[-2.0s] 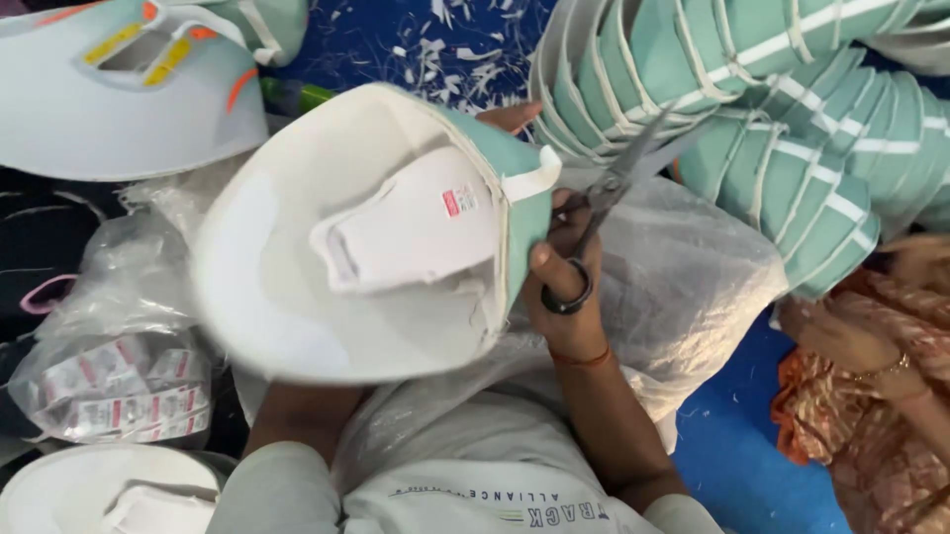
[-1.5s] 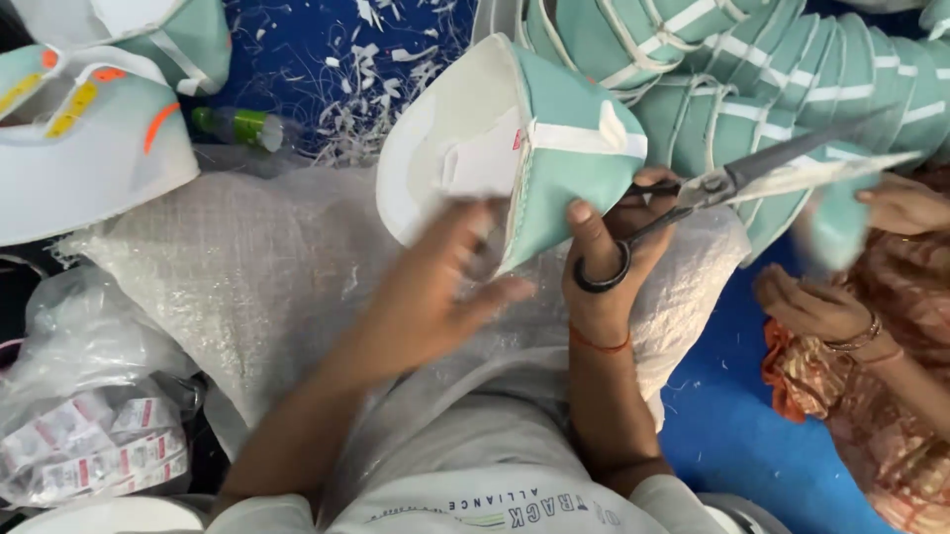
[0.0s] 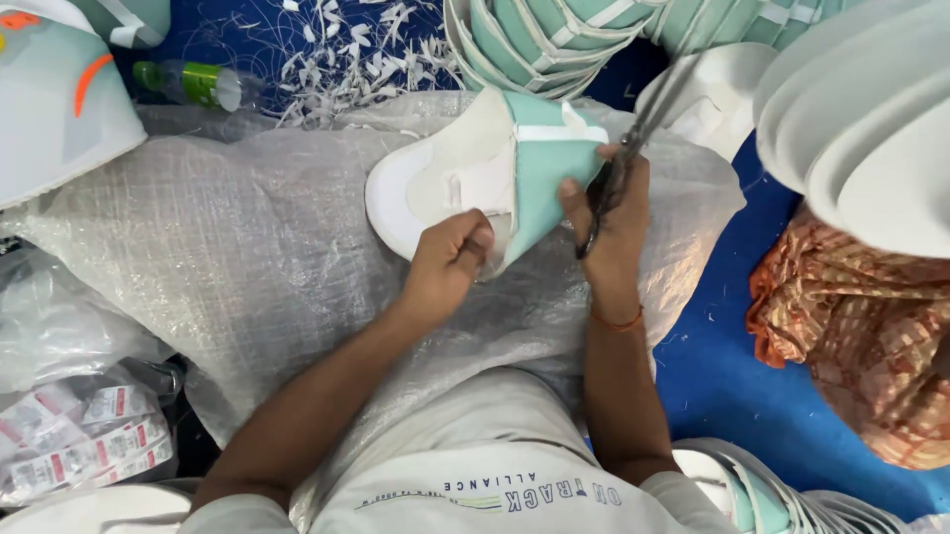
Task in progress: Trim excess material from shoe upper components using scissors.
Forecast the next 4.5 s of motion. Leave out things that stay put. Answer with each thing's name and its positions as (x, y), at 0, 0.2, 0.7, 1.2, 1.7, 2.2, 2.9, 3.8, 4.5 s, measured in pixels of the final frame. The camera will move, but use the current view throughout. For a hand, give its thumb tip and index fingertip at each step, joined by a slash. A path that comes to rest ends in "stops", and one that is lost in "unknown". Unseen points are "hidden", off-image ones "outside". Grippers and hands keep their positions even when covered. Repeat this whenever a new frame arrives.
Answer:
black-handled metal scissors: (626, 151) (655, 196) (581, 312) (596, 279) (606, 274) (568, 318) (582, 318) (573, 321) (709, 356)
mint and white shoe upper: (487, 181) (486, 181) (484, 143) (482, 164) (475, 149) (486, 153) (491, 163) (474, 172) (517, 150)
left hand: (485, 247)/(483, 250) (491, 221)/(492, 241) (496, 241)/(505, 234) (506, 239)/(497, 249) (545, 247)/(533, 208) (515, 225)/(515, 215) (518, 233)/(520, 225) (481, 211)/(489, 206) (509, 217)/(519, 202)
right hand: (562, 182)/(604, 161) (606, 248)/(619, 209) (580, 350)/(564, 345) (600, 317)/(585, 309) (598, 322)/(577, 296) (581, 352)/(551, 341) (571, 349)/(564, 342) (566, 361)/(555, 342) (705, 380)/(646, 343)

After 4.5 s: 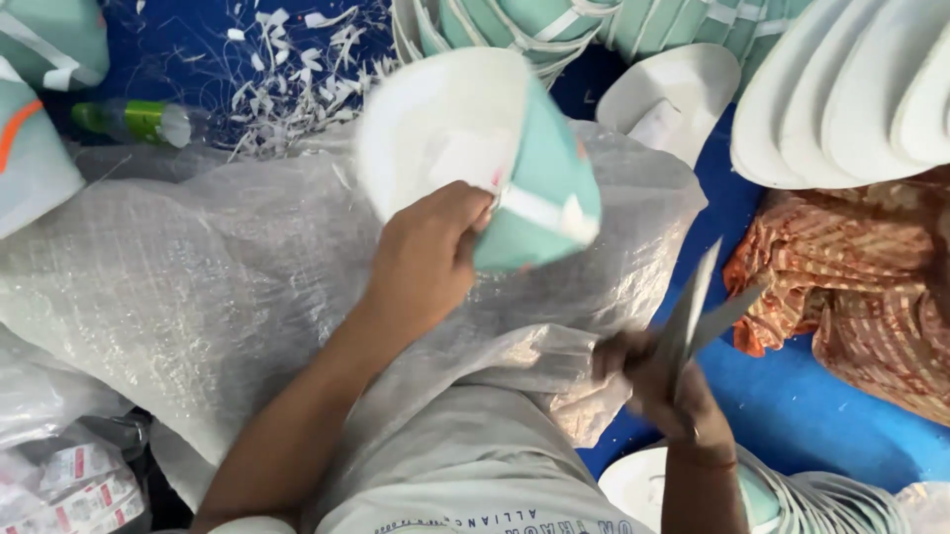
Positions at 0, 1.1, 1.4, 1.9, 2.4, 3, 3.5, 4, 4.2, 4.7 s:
black-handled metal scissors: (680, 353) (599, 258) (483, 322) (532, 296) (546, 254) (548, 115) (595, 112) (585, 94) (587, 85) (609, 191)
mint and white shoe upper: (478, 160) (448, 187) (439, 179) (445, 217) (434, 207) (356, 89) (429, 166) (424, 121) (428, 110) (526, 54)
left hand: (474, 228)/(484, 212) (414, 211)/(417, 213) (416, 212)/(418, 212) (414, 220)/(417, 213) (422, 301)/(434, 287) (256, 121)/(250, 71) (320, 149)/(311, 136) (300, 105)/(298, 107) (304, 94)/(301, 93) (422, 195)/(427, 134)
right hand: (677, 378)/(619, 343) (555, 301)/(589, 261) (537, 380)/(458, 362) (514, 347)/(500, 315) (504, 305)/(514, 244) (515, 146)/(503, 63) (530, 182)/(542, 98) (510, 195)/(499, 147) (515, 184)/(500, 181) (544, 159)/(560, 153)

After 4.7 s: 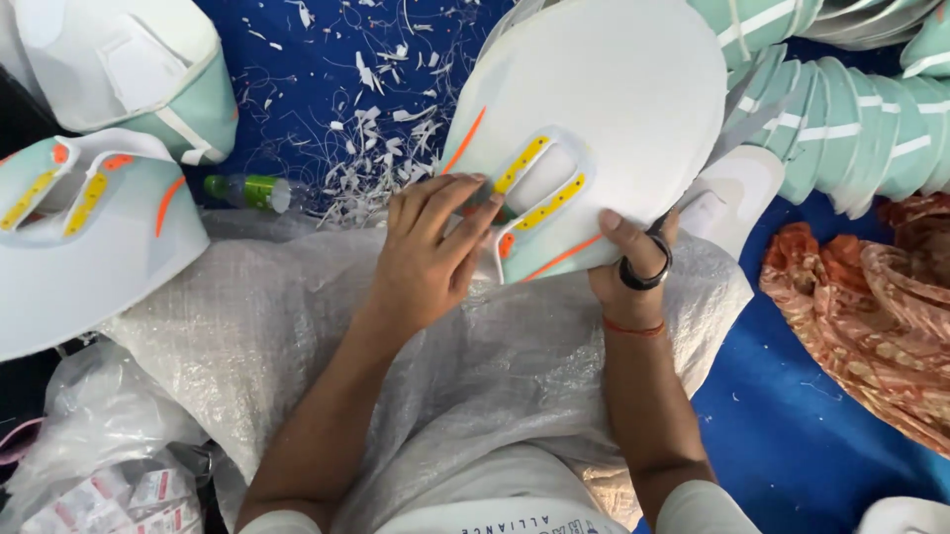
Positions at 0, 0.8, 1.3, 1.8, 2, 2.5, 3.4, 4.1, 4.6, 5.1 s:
black-handled metal scissors: (653, 249) (654, 248) (668, 208) (635, 152) (732, 156) (448, 212) (495, 334) (507, 326) (489, 340) (486, 336)
mint and white shoe upper: (582, 141) (573, 152) (565, 153) (513, 186) (412, 209) (394, 311) (402, 300) (405, 299) (403, 298) (399, 293)
left hand: (493, 248)/(500, 201) (491, 225)/(487, 208) (480, 217)/(476, 212) (451, 280)/(475, 274) (441, 299)/(447, 287) (436, 282)/(430, 281) (425, 282)/(418, 280) (440, 279)/(441, 267) (429, 281)/(426, 281) (431, 281)/(421, 282)
right hand: (596, 221)/(609, 217) (611, 228)/(621, 157) (577, 236)/(581, 237) (577, 236)/(588, 223) (632, 191)/(669, 132) (448, 258)/(451, 207) (540, 342)/(484, 367) (518, 366)/(489, 345) (538, 378)/(481, 371) (538, 367)/(487, 367)

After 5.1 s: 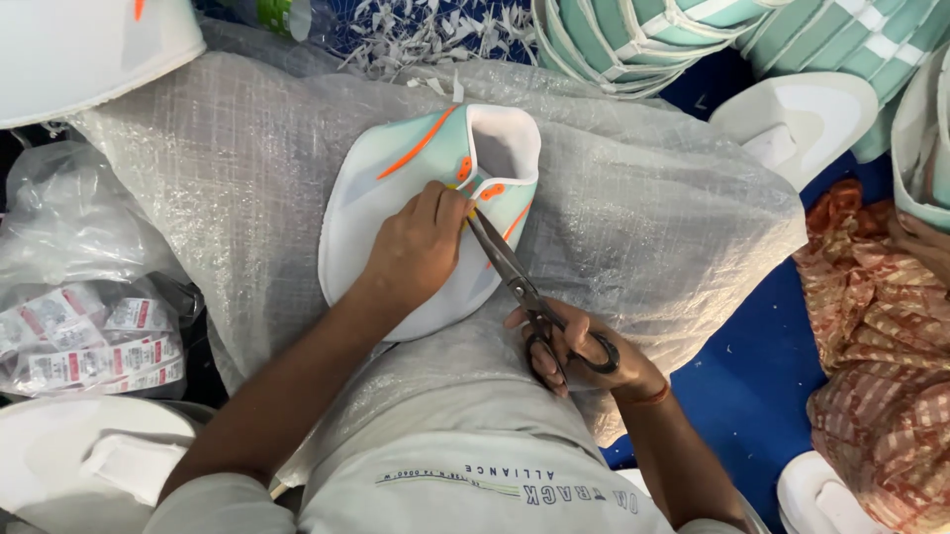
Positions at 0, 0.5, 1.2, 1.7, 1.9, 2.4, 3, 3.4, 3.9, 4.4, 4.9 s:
black-handled metal scissors: (524, 291) (573, 270) (821, 159) (652, 224) (736, 174) (695, 228) (823, 181) (778, 160) outside outside (776, 77)
mint and white shoe upper: (427, 220) (433, 222) (625, 189) (574, 91) (489, 32) (618, 100) outside outside outside outside (905, 65)
nested stack of mint shoe uppers: (638, 42) (638, 42) (638, 42) (638, 42) (638, 42) (638, 42) (638, 42) (638, 42) (656, 11) outside (803, 116)
left hand: (467, 212)/(457, 211) (448, 193)/(452, 157) (564, 274)/(554, 249) (484, 234)/(475, 182) (233, 98)/(307, 34) (434, 103)/(426, 62) outside (716, 89)/(756, 61) (552, 64)/(531, 52) outside (551, 155)/(569, 140)
right hand: (589, 341)/(510, 320) (550, 312)/(538, 277) (735, 278)/(713, 131) (581, 244)/(633, 186) (645, 211)/(696, 154) (651, 221)/(677, 139) (704, 187)/(779, 138) (665, 180)/(730, 135) (624, 34)/outside outside (752, 122)/(791, 83)

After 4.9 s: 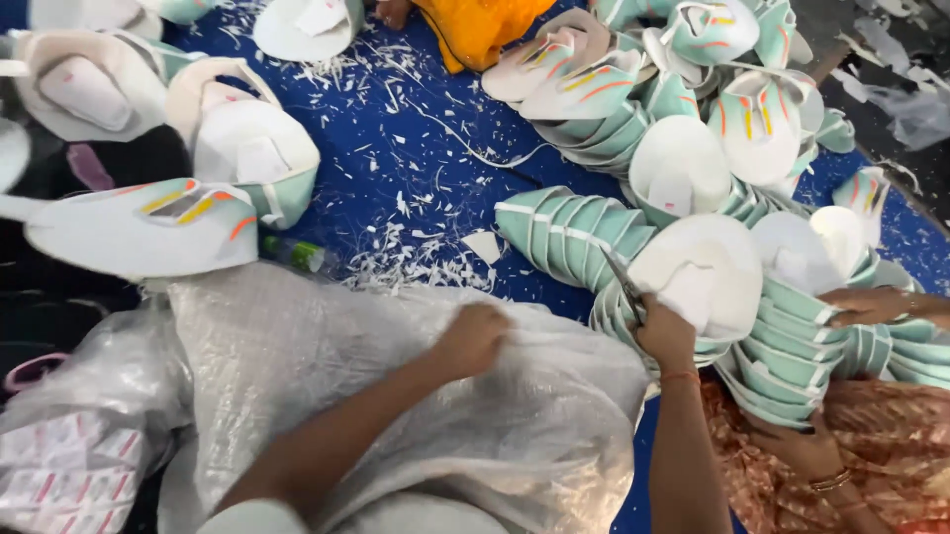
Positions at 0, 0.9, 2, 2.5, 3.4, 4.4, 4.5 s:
black-handled metal scissors: (631, 294) (620, 286) (477, 268) (425, 323) (675, 473) (665, 454) (665, 454)
mint and white shoe upper: (695, 279) (686, 279) (734, 307) stops
nested stack of mint shoe uppers: (661, 314) (644, 330) (704, 346) stops
left hand: (498, 342)/(509, 333) (387, 442)/(390, 416) (356, 425)/(374, 391) (366, 346)/(370, 329) (680, 462)/(686, 455) (602, 479)/(622, 474) (600, 478)/(620, 473)
right hand: (629, 320)/(642, 296) (617, 317)/(634, 296) (432, 308)/(454, 286) (402, 384)/(404, 330) (595, 532)/(616, 493) (774, 381)/(844, 349) (769, 381)/(842, 349)

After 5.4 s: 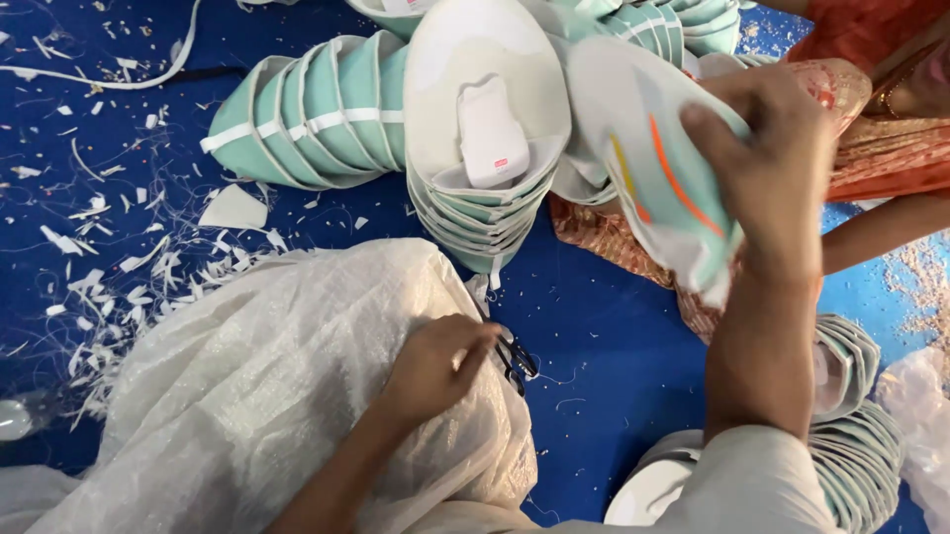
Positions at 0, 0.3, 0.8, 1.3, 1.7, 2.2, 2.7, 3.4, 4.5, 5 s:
black-handled metal scissors: (505, 344) (505, 344) (505, 344) (542, 340) (560, 338) (567, 312) (577, 363) outside outside (181, 403)
mint and white shoe upper: (661, 163) (421, 250) (191, 361) (150, 348) (35, 394) (63, 379) (45, 417) (136, 431) outside outside
left hand: (490, 341)/(498, 331) (361, 326)/(390, 282) (120, 396)/(93, 366) (92, 389)/(74, 380) outside outside outside outside outside outside
right hand: (692, 117)/(712, 103) (444, 408)/(401, 386) (464, 247)/(469, 226) (537, 345)/(538, 320) (577, 362)/(559, 335) (596, 321)/(569, 323) (621, 369)/(578, 372) (131, 360)/(113, 276) (248, 516)/outside (243, 388)/(258, 397)

